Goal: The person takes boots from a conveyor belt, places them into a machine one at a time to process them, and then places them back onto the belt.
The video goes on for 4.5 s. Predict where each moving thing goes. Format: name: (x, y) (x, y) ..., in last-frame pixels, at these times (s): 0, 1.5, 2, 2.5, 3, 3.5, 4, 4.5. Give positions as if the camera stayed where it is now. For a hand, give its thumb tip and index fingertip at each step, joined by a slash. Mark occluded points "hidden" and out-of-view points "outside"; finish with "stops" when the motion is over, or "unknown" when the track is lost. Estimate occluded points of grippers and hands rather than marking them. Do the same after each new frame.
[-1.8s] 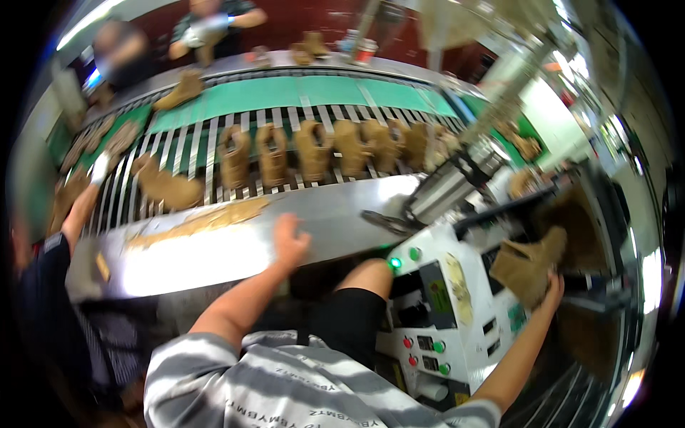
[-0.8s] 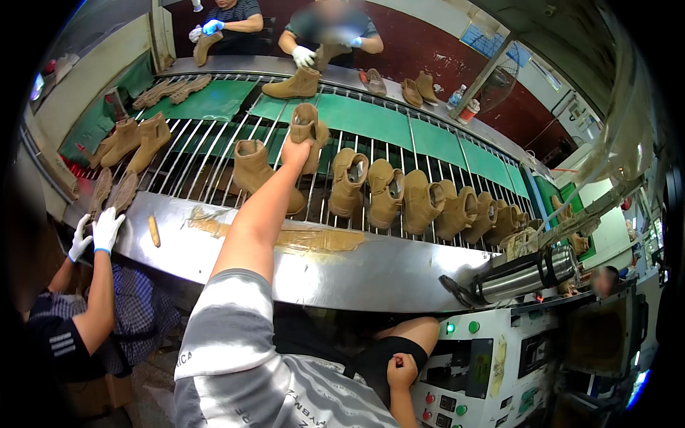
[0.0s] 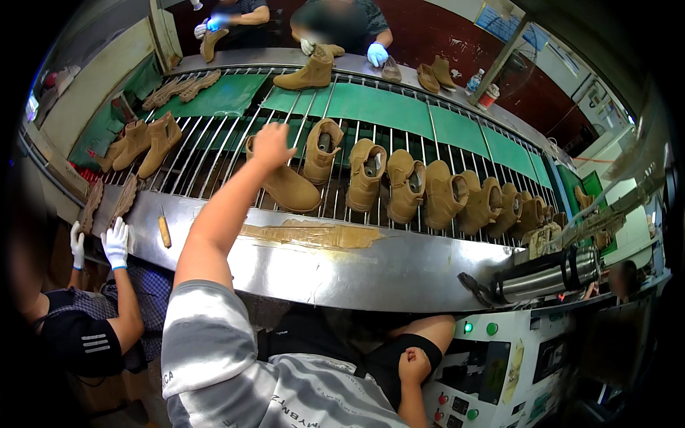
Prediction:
tan suede boot: (285, 184) outside outside outside outside outside outside outside
left hand: (292, 148)/(285, 130) (452, 411)/(456, 408) (437, 380)/(434, 378) (435, 379)/(432, 376) (436, 380)/(433, 376) (437, 384)/(435, 379) outside (413, 293)/(411, 287)
right hand: (409, 352)/(408, 353) outside outside outside outside outside outside (421, 414)/(421, 420)

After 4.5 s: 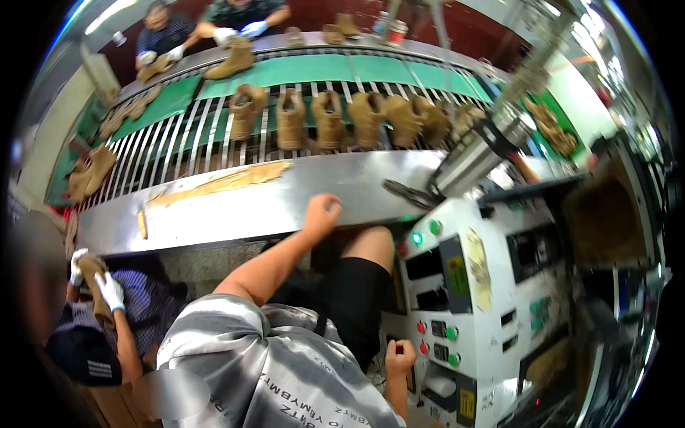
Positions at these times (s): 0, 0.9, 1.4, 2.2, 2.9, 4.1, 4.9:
tan suede boot: (246, 110) (251, 105) (284, 111) stops
tan suede boot: (232, 60) (232, 60) (232, 60) (232, 60) (232, 60) (232, 60) (219, 139)
left hand: (337, 207)/(335, 203) (257, 127)/(245, 122) (256, 161)/(245, 153) (307, 193)/(313, 184) (84, 372)/(102, 374) (214, 121)/(213, 123) (216, 114)/(215, 118)
right hand: (395, 341)/(397, 347) (497, 270)/(496, 279) (549, 252)/(557, 258) (544, 260)/(547, 263) (384, 276)/(386, 272) (390, 261)/(391, 260) (367, 253)/(368, 250)

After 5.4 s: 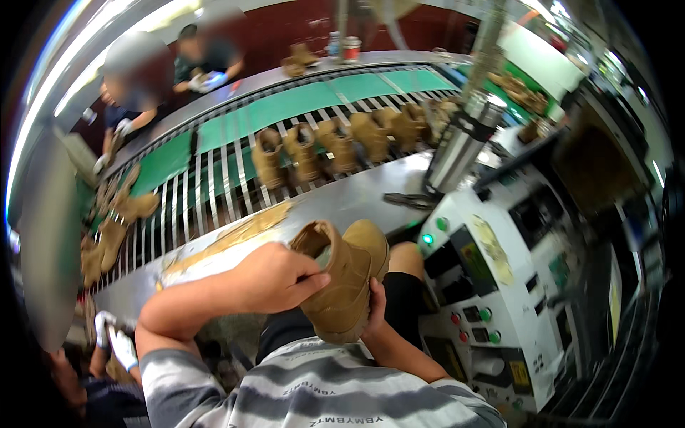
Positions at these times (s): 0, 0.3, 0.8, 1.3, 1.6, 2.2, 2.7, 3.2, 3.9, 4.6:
tan suede boot: hidden (584, 307) (584, 307) (584, 307) (584, 307) (584, 307) (584, 307) (589, 300) (602, 312) (393, 233)
tan suede boot: (345, 278) (422, 278) (539, 235) (545, 214) (545, 215) (541, 204) (546, 206) (543, 205) hidden hidden
left hand: (324, 278)/(306, 283) (376, 278)/(376, 274) (355, 251)/(354, 254) (312, 256)/(314, 261) (313, 256)/(315, 260) (314, 251)/(314, 256) (319, 245)/(318, 244) (434, 231)/(429, 224) (313, 244)/(316, 246) (313, 273)/(339, 224)
right hand: (373, 276)/(335, 265) (440, 294)/(422, 269) (551, 238)/(571, 232) (554, 196)/(576, 202) (552, 200)/(571, 206) (534, 201)/(550, 200) (537, 212)/(549, 211) (574, 315)/(590, 313) (577, 324)/(595, 332) (398, 287)/(407, 258)

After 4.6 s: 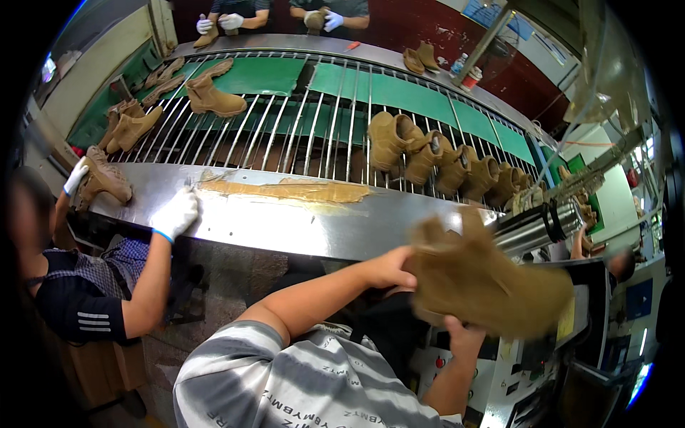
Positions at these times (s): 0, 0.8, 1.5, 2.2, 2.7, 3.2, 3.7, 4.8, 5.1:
tan suede boot: (482, 280) (347, 138) (345, 143) stops
tan suede boot: (214, 98) (214, 98) (218, 108) (359, 250) (484, 366) outside (553, 418) (564, 420) (564, 420)
left hand: (405, 280)/(436, 246) (353, 162)/(336, 142) (207, 100)/(199, 101) (303, 196)/(306, 215) (471, 320)/(466, 321) (433, 346)/(430, 344) (424, 340)/(422, 338) (449, 397)/(445, 394) (411, 353)/(409, 351)
right hand: (449, 320)/(464, 300) (341, 250)/(344, 248) (332, 254)/(336, 256) (339, 305)/(363, 252) (437, 373)/(470, 347) outside (550, 409)/(558, 420) outside (470, 402)/(469, 405)

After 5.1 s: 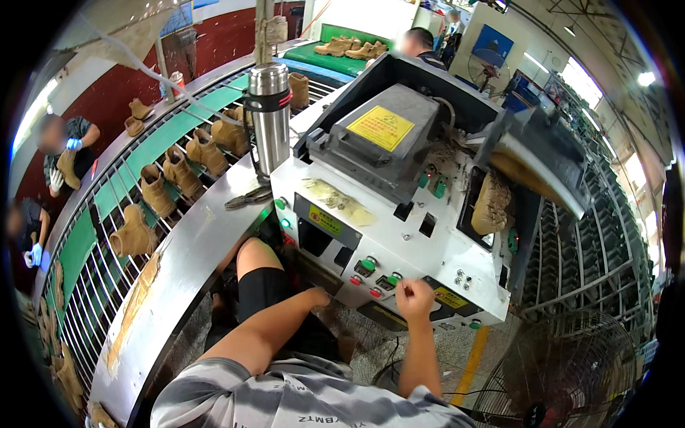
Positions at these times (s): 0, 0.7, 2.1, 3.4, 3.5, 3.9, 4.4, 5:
tan suede boot: hidden (403, 148) (415, 158) (173, 281) (151, 288) (135, 236) (140, 226) (152, 224)
left hand: (350, 301)/(349, 301) (355, 302)/(355, 300) (366, 286)/(368, 291) (158, 303)/(168, 288) (139, 303)/(147, 291) (136, 234)/(129, 236) (156, 239)/(142, 237) (180, 260)/(170, 255)
right hand: (416, 289)/(419, 292) (425, 245)/(428, 247) (407, 137)/(437, 126) (303, 273)/(303, 266) (327, 285)/(328, 279) (348, 330)/(351, 326) (349, 331)/(352, 328) (329, 293)/(330, 290)

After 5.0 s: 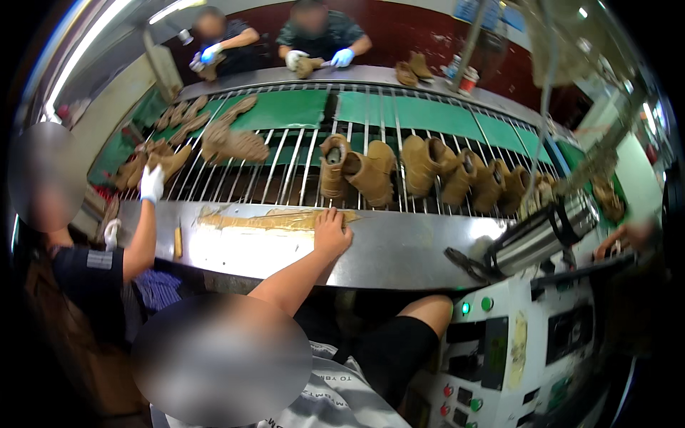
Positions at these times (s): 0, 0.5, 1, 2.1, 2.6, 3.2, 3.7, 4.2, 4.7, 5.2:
tan suede boot: (233, 144) (233, 144) (242, 141) (253, 166) (363, 304) (523, 390) (590, 345) (576, 341) (581, 330) (586, 329)
left hand: (347, 228)/(342, 215) (289, 184)/(280, 175) (230, 159)/(228, 167) (256, 154)/(248, 153) (311, 233)/(318, 248) (444, 310)/(460, 333) (369, 260)/(370, 271) (369, 266)/(368, 277) (367, 263)/(365, 273) (367, 261)/(365, 272)
right hand: (423, 368)/(425, 365) (432, 353)/(434, 351) (434, 352)/(434, 353) (420, 343)/(420, 348) (383, 312)/(388, 283) (489, 392)/(502, 366) (603, 337)/(615, 342) (585, 329)/(597, 340) (584, 323)/(596, 335) (570, 327)/(584, 330)

